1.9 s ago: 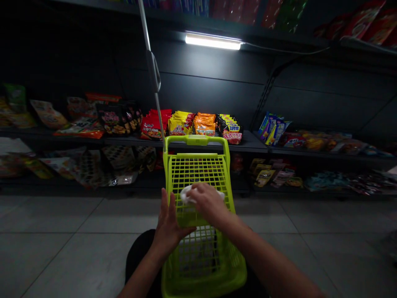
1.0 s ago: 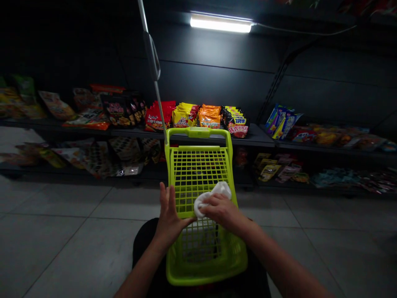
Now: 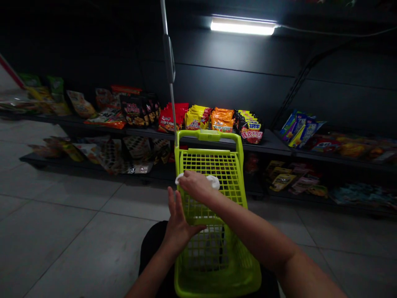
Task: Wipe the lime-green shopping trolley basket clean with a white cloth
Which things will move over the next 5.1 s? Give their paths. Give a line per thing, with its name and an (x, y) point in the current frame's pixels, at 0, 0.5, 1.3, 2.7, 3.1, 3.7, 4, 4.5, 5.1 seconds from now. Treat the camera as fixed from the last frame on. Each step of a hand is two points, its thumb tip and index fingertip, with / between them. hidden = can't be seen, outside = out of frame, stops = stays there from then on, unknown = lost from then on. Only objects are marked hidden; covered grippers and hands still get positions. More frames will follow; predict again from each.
white cloth: (210, 181) (209, 228) (239, 192) (199, 134) (238, 136) (248, 159) (235, 206) (211, 156) (228, 154)
lime-green shopping trolley: (212, 212) (214, 212) (214, 208) hidden (225, 192) (222, 202) (216, 204) stops
left hand: (205, 223)/(176, 193) (201, 224)/(180, 195) (202, 215)/(190, 186) unknown
right hand: (181, 186)/(183, 184) (218, 235)/(210, 237) (242, 198)/(238, 197) (199, 133)/(197, 129) (239, 141)/(236, 137) (255, 176)/(248, 170) (252, 234)/(242, 229) (204, 152)/(205, 153) (227, 152)/(228, 153)

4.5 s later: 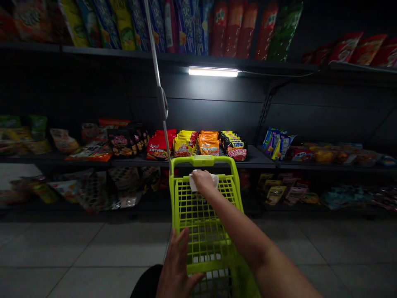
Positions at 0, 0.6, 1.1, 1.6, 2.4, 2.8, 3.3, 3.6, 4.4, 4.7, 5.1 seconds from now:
white cloth: (200, 180) (216, 176) (219, 234) (212, 215) (203, 191) (201, 211) (204, 183) (207, 237) (220, 249) (211, 186) (224, 253)
lime-green shopping trolley: (209, 232) (211, 231) (214, 239) (213, 235) (215, 235) (212, 237) (212, 240) (211, 239) (213, 242) stops
left hand: (192, 267)/(185, 232) (193, 258)/(185, 224) (196, 257)/(186, 222) (196, 257)/(185, 223) (198, 257)/(181, 222) (199, 256)/(177, 223) (198, 258)/(179, 223) (198, 257)/(180, 224) (198, 258)/(185, 224) stops
right hand: (192, 177)/(194, 178) (215, 174)/(217, 174) (225, 245)/(217, 242) unknown

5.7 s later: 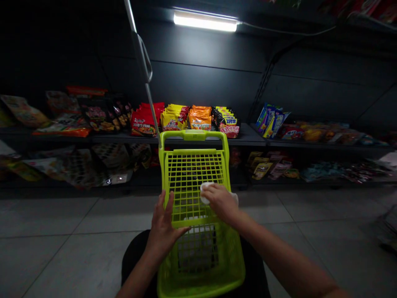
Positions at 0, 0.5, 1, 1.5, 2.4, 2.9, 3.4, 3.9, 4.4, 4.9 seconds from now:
white cloth: (207, 192) (212, 167) (218, 191) (223, 209) (225, 202) (194, 173) (169, 185) (203, 218) (190, 198) (211, 166)
left hand: (186, 223)/(172, 194) (187, 220)/(172, 192) (187, 219)/(174, 192) (188, 220)/(175, 193) (188, 225)/(175, 195) (188, 226)/(166, 197) (187, 226)/(158, 199) (185, 224)/(163, 195) (185, 218)/(175, 190) (185, 213)/(176, 191)
right hand: (209, 200)/(201, 197) (215, 168)/(206, 160) (223, 193)/(214, 187) (225, 212)/(219, 212) (225, 215)/(217, 203) (188, 170)/(188, 162) (168, 197)/(162, 194) (205, 229)/(198, 231) (194, 205)/(186, 201) (214, 169)/(211, 167)

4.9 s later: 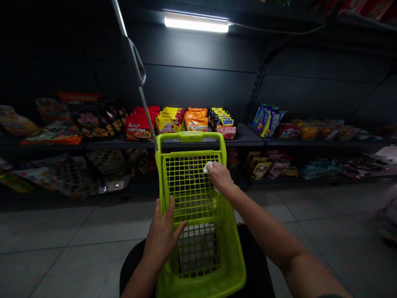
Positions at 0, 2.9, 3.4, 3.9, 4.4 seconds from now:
white cloth: (208, 168) (173, 185) (175, 205) (176, 218) (177, 225)
lime-green shopping trolley: (196, 213) (195, 204) (194, 195) stops
left hand: (183, 220)/(173, 197) (170, 190)/(165, 177) (170, 186)/(165, 174) (169, 187)/(164, 175) (170, 189)/(165, 176)
right hand: (211, 172)/(208, 170) (172, 188)/(171, 185) (172, 192)/(173, 188) (175, 213)/(176, 207) (177, 219)/(174, 212)

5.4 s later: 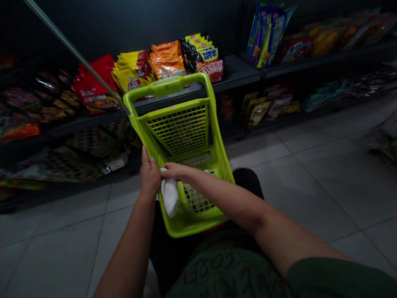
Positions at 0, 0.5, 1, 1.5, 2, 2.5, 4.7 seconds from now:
white cloth: (169, 194) (184, 204) (192, 210) (178, 213) (179, 223) (210, 215) hidden
lime-green shopping trolley: (185, 156) (185, 154) (186, 153) (186, 153) (185, 154) (184, 155) (188, 164)
left hand: (154, 156)/(144, 145) (154, 157)/(144, 145) (155, 156)/(145, 145) (154, 156)/(143, 145) (152, 157)/(144, 145) (154, 160)/(146, 147) (169, 167)/(178, 155)
right hand: (160, 179)/(161, 177) (176, 196)/(175, 192) (182, 204)/(178, 198) (171, 202)/(168, 198) (175, 223)/(171, 219) (205, 217)/(201, 219) unknown

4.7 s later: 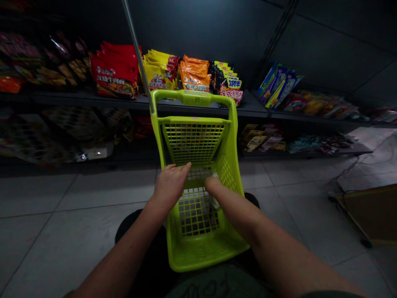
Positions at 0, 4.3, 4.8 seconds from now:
lime-green shopping trolley: (201, 177) (192, 173) (194, 171)
left hand: (180, 176)/(192, 165) (186, 182)/(190, 177) (185, 180)/(189, 176)

